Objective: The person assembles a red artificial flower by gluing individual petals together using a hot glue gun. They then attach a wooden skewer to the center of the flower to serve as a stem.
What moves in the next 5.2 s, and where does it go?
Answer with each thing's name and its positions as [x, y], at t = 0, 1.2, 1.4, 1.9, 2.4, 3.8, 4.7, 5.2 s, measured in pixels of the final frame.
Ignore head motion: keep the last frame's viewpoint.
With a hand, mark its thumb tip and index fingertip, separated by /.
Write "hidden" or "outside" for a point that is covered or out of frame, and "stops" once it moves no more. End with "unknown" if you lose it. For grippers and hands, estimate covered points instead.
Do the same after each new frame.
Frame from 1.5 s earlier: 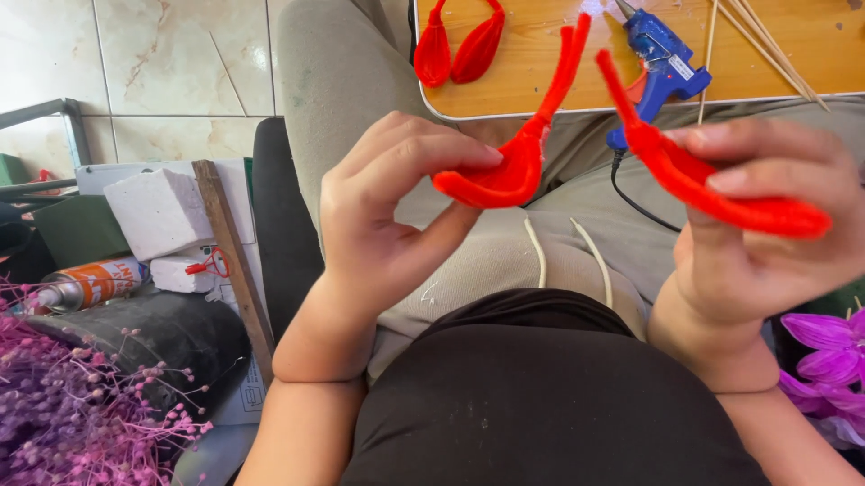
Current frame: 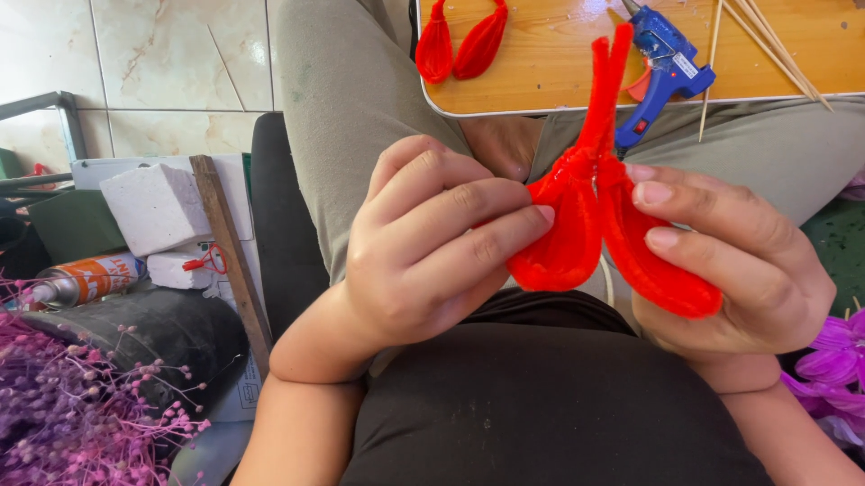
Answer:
red petal cluster (partial flower): [561, 223] [562, 224] [562, 224] [556, 212] [511, 189] [567, 191] [586, 188] [600, 207]
red pipe-cleaner petal: [642, 250] [637, 246] [637, 244] [628, 234] [611, 179] [696, 156] [727, 170] [741, 217]
left hand: [514, 239]/[543, 213] [512, 245]/[544, 224] [513, 243]/[546, 223] [518, 222]/[541, 213] [518, 199]/[503, 213] [570, 224]/[565, 193] [572, 230]/[571, 201] [569, 252]/[577, 206]
right hand: [626, 267]/[666, 238] [622, 260]/[654, 230] [619, 257]/[649, 231] [613, 238]/[638, 221] [572, 218]/[610, 177] [600, 210]/[632, 182] [619, 200]/[645, 197] [619, 218]/[656, 220]

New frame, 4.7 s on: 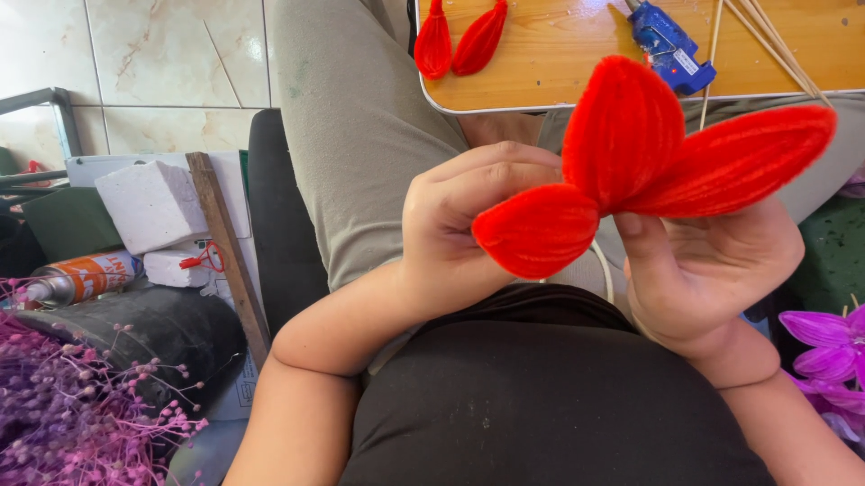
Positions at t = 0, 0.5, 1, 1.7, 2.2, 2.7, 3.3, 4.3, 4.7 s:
red petal cluster (partial flower): [588, 182] [603, 202] [606, 196] [606, 206] [595, 189] [593, 183] [594, 189] [592, 205] [600, 330]
red pipe-cleaner petal: [730, 165] [743, 213] [744, 227] [733, 225] [710, 215] [692, 217] [680, 220] [718, 220] [703, 354]
left hand: [574, 225]/[573, 196] [571, 248]/[579, 201] [579, 245]/[573, 200] [570, 252]/[578, 206] [572, 233]/[566, 190] [565, 222]/[556, 181] [565, 227]/[559, 185] [566, 233]/[572, 197] [550, 289]/[587, 264]
right hand: [621, 195]/[647, 192] [621, 214]/[658, 216] [616, 217]/[660, 217] [614, 221]/[656, 214] [600, 210]/[635, 221] [769, 232]/[786, 184] [753, 225]/[770, 202] [599, 206]/[643, 198] [640, 276]/[635, 259]

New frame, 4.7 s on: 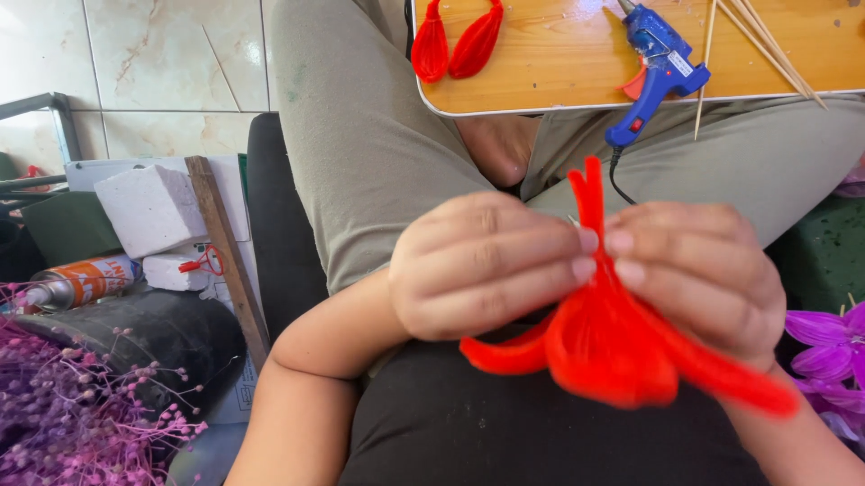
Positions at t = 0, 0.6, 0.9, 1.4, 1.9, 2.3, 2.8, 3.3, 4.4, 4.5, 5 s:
red petal cluster (partial flower): [595, 331] [596, 378] [592, 371] [602, 298] [580, 191] [578, 171] [580, 144] [595, 131] [556, 171] [556, 185] [588, 238]
red pipe-cleaner petal: [696, 354] [697, 420] [696, 398] [737, 311] [705, 183] [702, 170] [703, 150] [720, 107] [672, 133] [675, 143] [717, 214]
left hand: [544, 290]/[581, 265] [547, 332]/[588, 328] [540, 318]/[579, 312] [552, 282]/[589, 253] [556, 241]/[553, 206] [557, 220]/[548, 197] [557, 200]/[547, 190] [527, 170]/[519, 157] [559, 216]/[547, 174] [557, 219]/[548, 178] [563, 239]/[565, 217]
right hand: [635, 277]/[630, 260] [620, 288]/[644, 310] [623, 290]/[650, 286] [615, 274]/[625, 248] [597, 216]/[623, 212] [579, 215]/[613, 191] [580, 204]/[611, 177] [605, 187]/[615, 153] [580, 210]/[596, 178] [595, 223]/[624, 166] [600, 221]/[635, 201]

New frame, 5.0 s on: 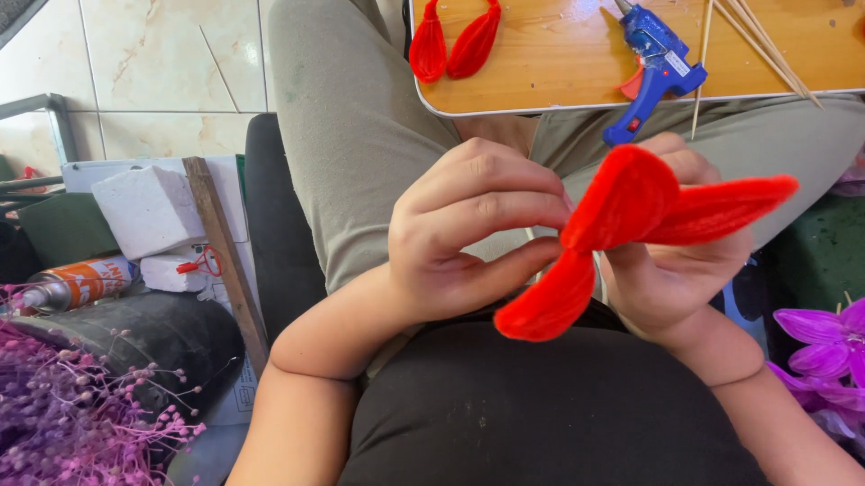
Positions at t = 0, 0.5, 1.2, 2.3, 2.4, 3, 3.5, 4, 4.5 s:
red petal cluster (partial flower): [588, 236] [549, 163] [503, 86] [516, 103] [513, 95] [512, 86] [518, 92] [519, 95] [445, 61]
red pipe-cleaner petal: [716, 212] [662, 147] [581, 66] [606, 62] [601, 60] [596, 56] [602, 64] [605, 68] [514, 35]
blue hot glue gun: [658, 61] [658, 61] [655, 80] [684, 197] [687, 197] [686, 197] [701, 188] [719, 184] [714, 112]
left hand: [563, 237]/[564, 215] [535, 205]/[530, 174] [514, 134]/[511, 122] [541, 162]/[530, 140] [536, 157]/[525, 129] [526, 146]/[520, 122] [529, 149]/[525, 118] [535, 154]/[530, 117] [474, 120]/[464, 91]
right hand: [599, 219]/[634, 200] [616, 203]/[640, 155] [618, 123]/[597, 120] [666, 238]/[675, 184] [669, 238]/[675, 193] [668, 233]/[647, 219] [681, 226]/[650, 219] [694, 221]/[660, 217] [696, 150]/[663, 141]

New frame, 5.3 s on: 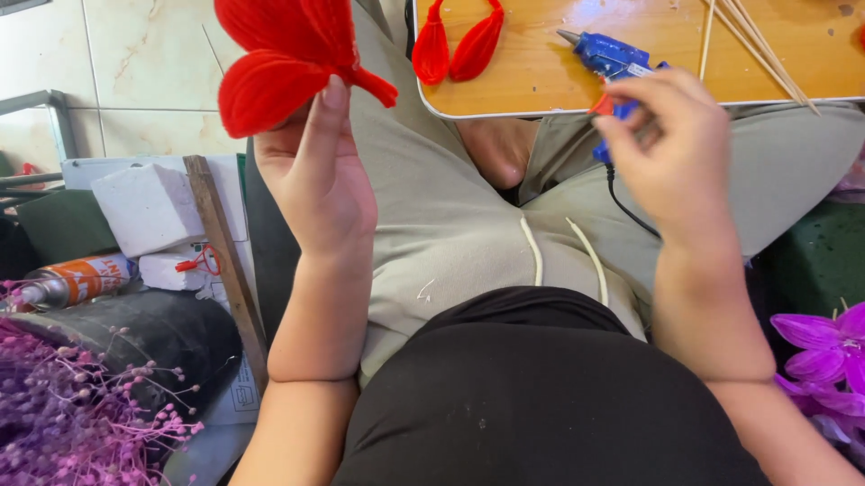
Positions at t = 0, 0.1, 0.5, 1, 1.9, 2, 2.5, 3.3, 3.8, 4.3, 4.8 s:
red petal cluster (partial flower): [286, 65] [315, 67] [336, 80] [369, 86] [514, 141] [514, 142] [522, 140] [471, 124] [495, 171] [552, 212] [571, 179]
red pipe-cleaner petal: [328, 20] [356, 21] [387, 31] [425, 35] [604, 137] [604, 136] [615, 148] [553, 59] [598, 103] [636, 206] [624, 206]
red pipe-cleaner petal: [476, 47] [476, 47] [486, 49] [656, 65] [690, 72] [690, 70] [714, 80] [617, 155] [706, 186] [740, 250] [693, 278]
left hand: [334, 93]/[304, 70] [355, 94]/[324, 74] [389, 106]/[369, 97] [419, 113]/[410, 108] [519, 201]/[517, 168] [520, 201]/[519, 167] [526, 197]/[517, 172] [502, 155]/[486, 132] [502, 180]/[478, 157] [504, 181]/[522, 178] [575, 223]/[577, 183]
right hand: [605, 117]/[607, 90] [549, 102]/[544, 66] [514, 52]/[495, 49] [671, 60]/[644, 47] [700, 73]/[655, 78] [698, 78]/[655, 75] [696, 108]/[677, 81] [595, 177]/[613, 154] [697, 208]/[705, 165] [647, 208]/[664, 200] [643, 221]/[645, 216]

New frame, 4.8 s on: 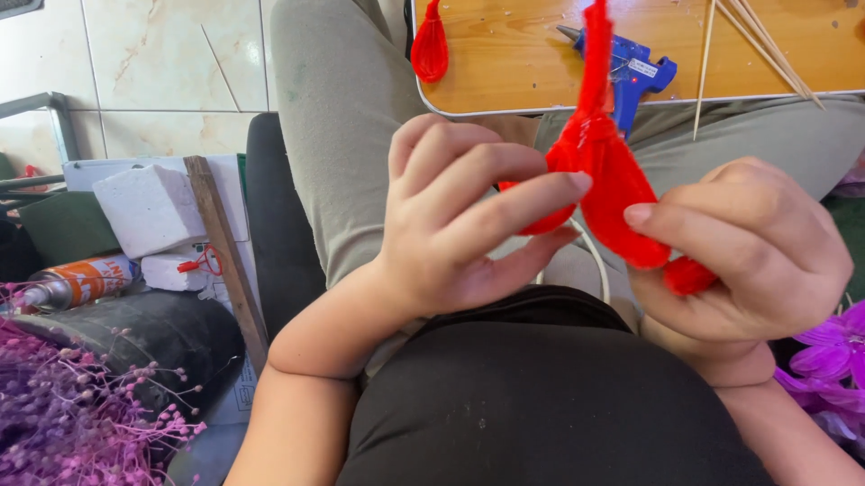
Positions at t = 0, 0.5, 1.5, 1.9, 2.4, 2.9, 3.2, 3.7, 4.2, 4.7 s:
red petal cluster (partial flower): [568, 175] [538, 177] [563, 195] [567, 199] [563, 202] [569, 209] [569, 212] [577, 215] [578, 222] [581, 229]
red pipe-cleaner petal: [689, 274] [721, 217] [682, 189] [692, 200] [674, 205] [664, 216] [647, 219] [654, 232] [651, 243] [647, 254]
left hand: [572, 220]/[574, 180] [537, 175]/[535, 141] [521, 198]/[545, 194] [506, 198]/[544, 197] [503, 199]/[543, 200] [512, 211]/[550, 209] [514, 211]/[548, 212] [521, 226]/[553, 216] [525, 237]/[555, 232] [539, 243]/[557, 244]
right hand: [641, 217]/[643, 212] [733, 250]/[716, 183] [689, 207]/[724, 208] [700, 218]/[748, 222] [663, 223]/[713, 229] [666, 224]/[714, 234] [655, 222]/[688, 238] [656, 248]/[702, 243] [649, 254]/[696, 255] [634, 274]/[679, 261]

